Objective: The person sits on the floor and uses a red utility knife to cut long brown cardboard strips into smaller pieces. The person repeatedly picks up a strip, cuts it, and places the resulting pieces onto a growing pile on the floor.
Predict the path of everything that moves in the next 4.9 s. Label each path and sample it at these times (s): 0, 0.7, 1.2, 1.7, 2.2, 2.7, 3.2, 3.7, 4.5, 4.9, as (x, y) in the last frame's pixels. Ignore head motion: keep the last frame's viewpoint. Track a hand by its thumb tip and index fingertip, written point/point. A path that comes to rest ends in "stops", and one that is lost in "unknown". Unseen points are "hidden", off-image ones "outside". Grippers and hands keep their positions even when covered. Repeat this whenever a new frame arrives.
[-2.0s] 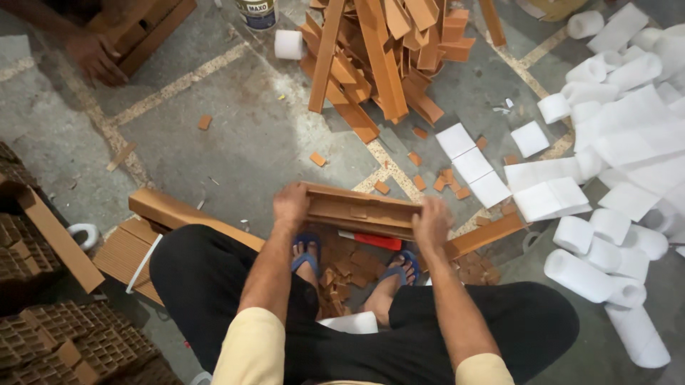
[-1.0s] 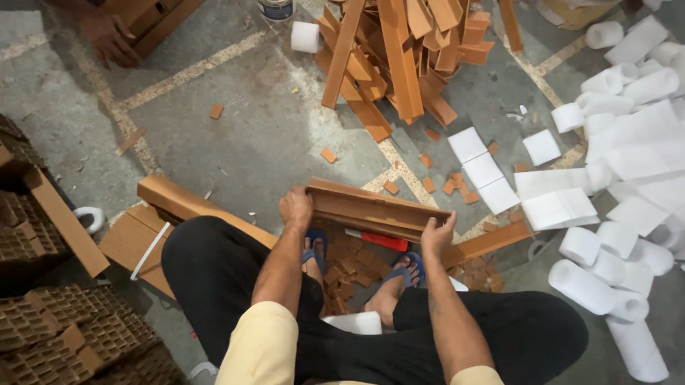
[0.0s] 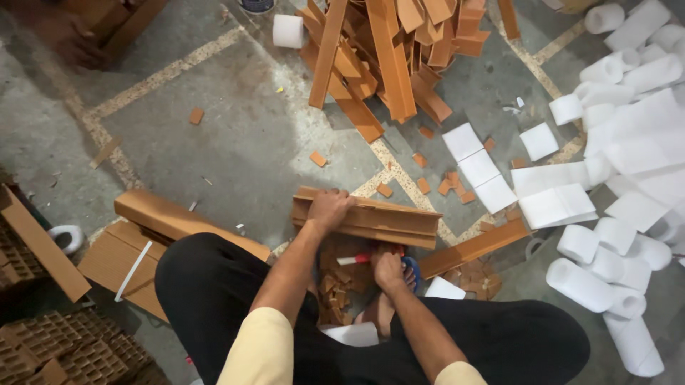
red utility knife: (362, 258) (370, 245) (385, 245) (371, 223) (369, 213) (366, 210) (380, 240) (382, 223) (377, 208) (371, 262)
brown cardboard angle strip: (367, 211) (365, 201) (363, 202) (367, 197) (367, 194) (366, 199) (370, 202) (368, 196) (365, 194) (368, 200)
notched brown cardboard template strip: (367, 219) (365, 216) (362, 218) (364, 209) (364, 201) (363, 208) (366, 219) (367, 210) (365, 202) (368, 217)
left hand: (347, 203)/(351, 202) (343, 206)/(346, 206) (345, 201)/(347, 201) (352, 199)/(354, 198) (353, 200)/(355, 197) (355, 204)/(355, 202) (363, 206)/(361, 204) (365, 199)/(366, 198) (364, 201)/(367, 193) (362, 206)/(365, 204)
right hand: (375, 249)/(374, 237) (377, 245)/(375, 236) (387, 244)/(394, 229) (371, 234)/(380, 221) (369, 228)/(378, 226) (367, 222)/(374, 222) (379, 247)/(388, 248) (377, 234)/(387, 234) (379, 217)/(383, 215) (372, 269)/(379, 266)

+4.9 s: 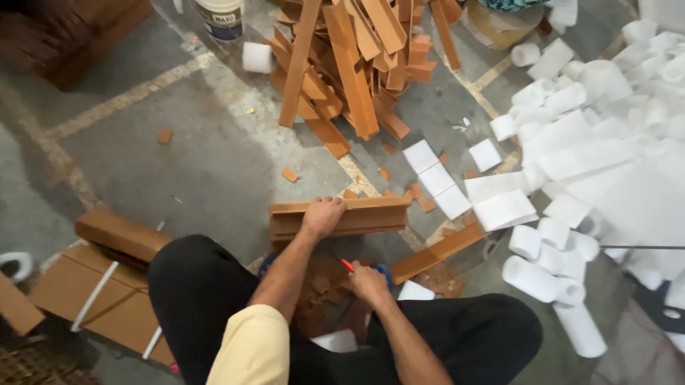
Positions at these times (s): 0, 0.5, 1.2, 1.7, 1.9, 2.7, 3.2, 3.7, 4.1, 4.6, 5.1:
brown cardboard angle strip: (342, 207) (345, 201) (373, 159) (408, 197) (399, 194) (378, 198) (326, 144) outside outside outside outside
stack of nested brown cardboard strips: (147, 241) (147, 241) (147, 241) (147, 241) (147, 241) (147, 241) (147, 241) (147, 241) (155, 248) (154, 238) (203, 181)
notched brown cardboard template strip: (345, 217) (346, 211) (351, 213) (324, 221) (324, 221) (324, 221) (324, 221) (324, 221) (324, 221) (308, 209) (329, 207)
left hand: (337, 213)/(340, 211) (329, 219)/(336, 201) (337, 209)/(338, 202) (392, 200)/(387, 195) (392, 193)/(393, 194) (370, 195)/(365, 193) (317, 150)/(316, 147) (263, 94)/(243, 73) (139, 212)/(108, 210) (180, 232)/(148, 245) (217, 205)/(196, 185)
right hand: (350, 274)/(356, 271) (354, 209)/(353, 200) (393, 177)/(391, 171) (403, 197)/(404, 189) (398, 200)/(396, 193) (379, 207)/(377, 216) (341, 218)/(343, 204) (396, 75)/(404, 59) (370, 185)/(372, 175) (359, 208)/(362, 198) (366, 215)/(365, 204)

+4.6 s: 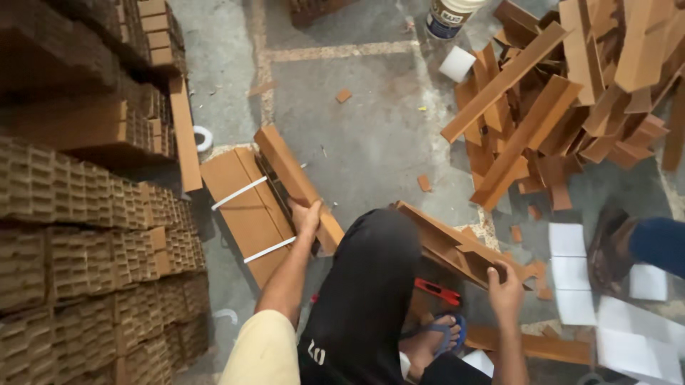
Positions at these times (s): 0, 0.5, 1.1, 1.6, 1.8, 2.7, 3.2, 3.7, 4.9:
red utility knife: (435, 291) (435, 291) (435, 291) (435, 291) (435, 291) (435, 291) (435, 291) (440, 304) (467, 258)
stack of nested brown cardboard strips: (301, 188) (362, 167) (380, 167) (382, 173) stops
brown cardboard angle strip: hidden hidden hidden (478, 152) (478, 224) (469, 255) (475, 248) (472, 250) (468, 247)
notched brown cardboard template strip: (458, 247) (472, 253) (475, 257) (472, 269) (471, 273) (460, 263) (458, 255) stops
left hand: (321, 195)/(291, 191) (362, 191)/(353, 164) (377, 188)/(360, 164) (445, 158)/(449, 153) (469, 214)/(470, 214) (400, 218)/(397, 214) (438, 232)/(444, 209) (453, 240)/(453, 240) (457, 240)/(457, 238)
right hand: (490, 267)/(497, 260) (491, 277)/(496, 267) (495, 283)/(495, 274) (499, 291)/(498, 283) (500, 291)/(501, 281) (510, 291)/(547, 291) (468, 292)/(471, 287) (449, 309)/(449, 299) (460, 268)/(466, 271)

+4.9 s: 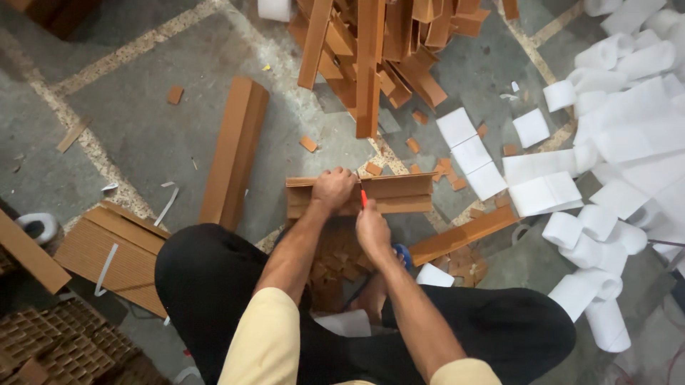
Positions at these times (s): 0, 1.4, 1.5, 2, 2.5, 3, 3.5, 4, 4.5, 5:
red utility knife: (364, 197) (375, 210) (373, 204) (371, 198) (356, 247) (367, 248) stops
brown cardboard angle strip: (360, 186) (362, 186) (360, 184) (359, 183) (368, 207) (375, 187) (446, 214) (450, 226) (400, 192) (405, 36)
notched brown cardboard template strip: (360, 195) (362, 195) (360, 193) (360, 191) (363, 208) (360, 208) (363, 218) stops
left hand: (349, 184)/(350, 181) (356, 187)/(356, 186) (355, 188)/(355, 186) (356, 184)/(357, 182) (342, 208)/(349, 191) (345, 206)/(348, 202) (419, 191)/(412, 182) (416, 193)/(411, 189) (374, 162)/(371, 158) (301, 140)/(296, 138)
right hand: (362, 209)/(370, 208) (369, 221)/(379, 219) (368, 218)/(378, 216) (369, 212)/(376, 212) (366, 236)/(366, 225) (381, 174)/(377, 170) (430, 181)/(432, 177) (426, 192)/(418, 196) (387, 220)/(382, 210) (398, 121)/(417, 104)

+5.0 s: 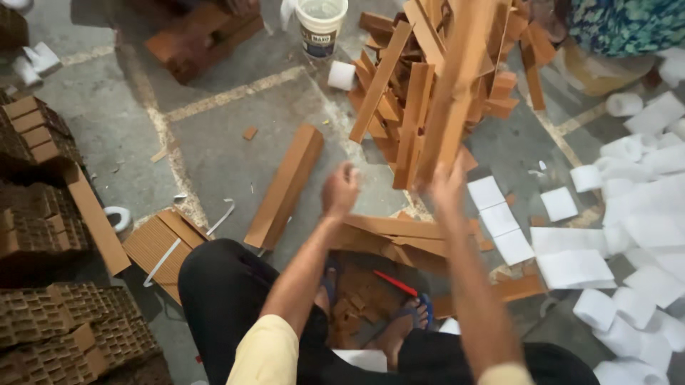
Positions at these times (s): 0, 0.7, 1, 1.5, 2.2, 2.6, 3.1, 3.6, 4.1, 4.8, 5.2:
red utility knife: (395, 282) (395, 282) (395, 282) (395, 282) (395, 282) (395, 282) (403, 288) (420, 248) (405, 245) (403, 233) (411, 252)
brown cardboard angle strip: (454, 91) (493, 73) stops
brown cardboard angle strip: hidden (313, 167) (401, 227) (400, 234) (398, 235) (396, 235) (401, 237) (397, 232) (399, 227) (398, 226) (400, 234)
notched brown cardboard template strip: (394, 244) (396, 241) (406, 248) (406, 243) (405, 242) (399, 240) (405, 241) (401, 239) (401, 233) (401, 231) (403, 241)
left hand: (353, 173)/(348, 173) (303, 174)/(301, 176) (388, 217)/(385, 214) (363, 220)/(363, 219) (335, 218)/(329, 208) (331, 215)/(330, 207) (387, 226)/(388, 227) (388, 225)/(389, 226) (386, 224)/(386, 225) (390, 229)/(392, 225) (392, 228)/(397, 227)
right hand: (439, 165)/(456, 154) (423, 255)/(419, 245) (430, 259)/(424, 248) (424, 248)/(426, 234) (459, 252)/(480, 246) (461, 256)/(481, 248) (391, 290)/(388, 282) (408, 261)/(420, 248) (397, 261)/(406, 258) (398, 245)/(402, 244) (404, 264)/(412, 265)

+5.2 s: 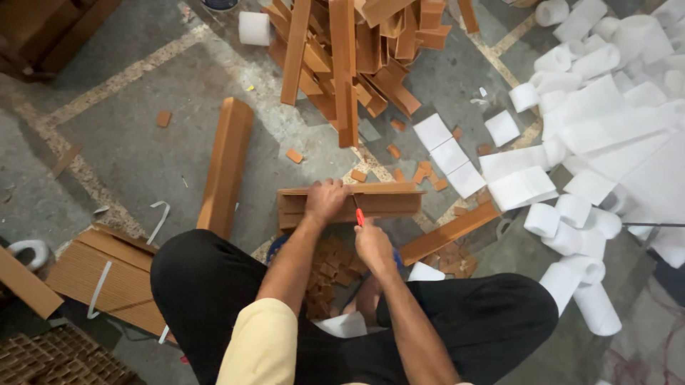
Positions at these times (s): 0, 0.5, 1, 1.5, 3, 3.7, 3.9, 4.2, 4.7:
red utility knife: (360, 215) (365, 207) (365, 205) (364, 214) (359, 246) stops
brown cardboard angle strip: (350, 195) (348, 190) (348, 190) (348, 198) (410, 181) (398, 186) (395, 179) (356, 168) (362, 40)
notched brown cardboard template strip: (351, 204) (350, 199) (352, 196) (353, 206) (343, 225) stops
left hand: (341, 191)/(346, 188) (342, 190)/(346, 186) (346, 196)/(351, 189) (345, 196)/(346, 192) (400, 189)/(394, 185) (391, 182)/(389, 184) (393, 176)/(396, 180) (351, 168)/(349, 172) (305, 134)/(302, 130)
right hand: (358, 225)/(367, 224) (360, 219)/(369, 217) (362, 219)/(371, 219) (361, 225)/(368, 225) (409, 176)/(410, 169) (406, 179)/(399, 179) (408, 177)/(399, 181) (371, 217)/(369, 206) (372, 129)/(369, 120)

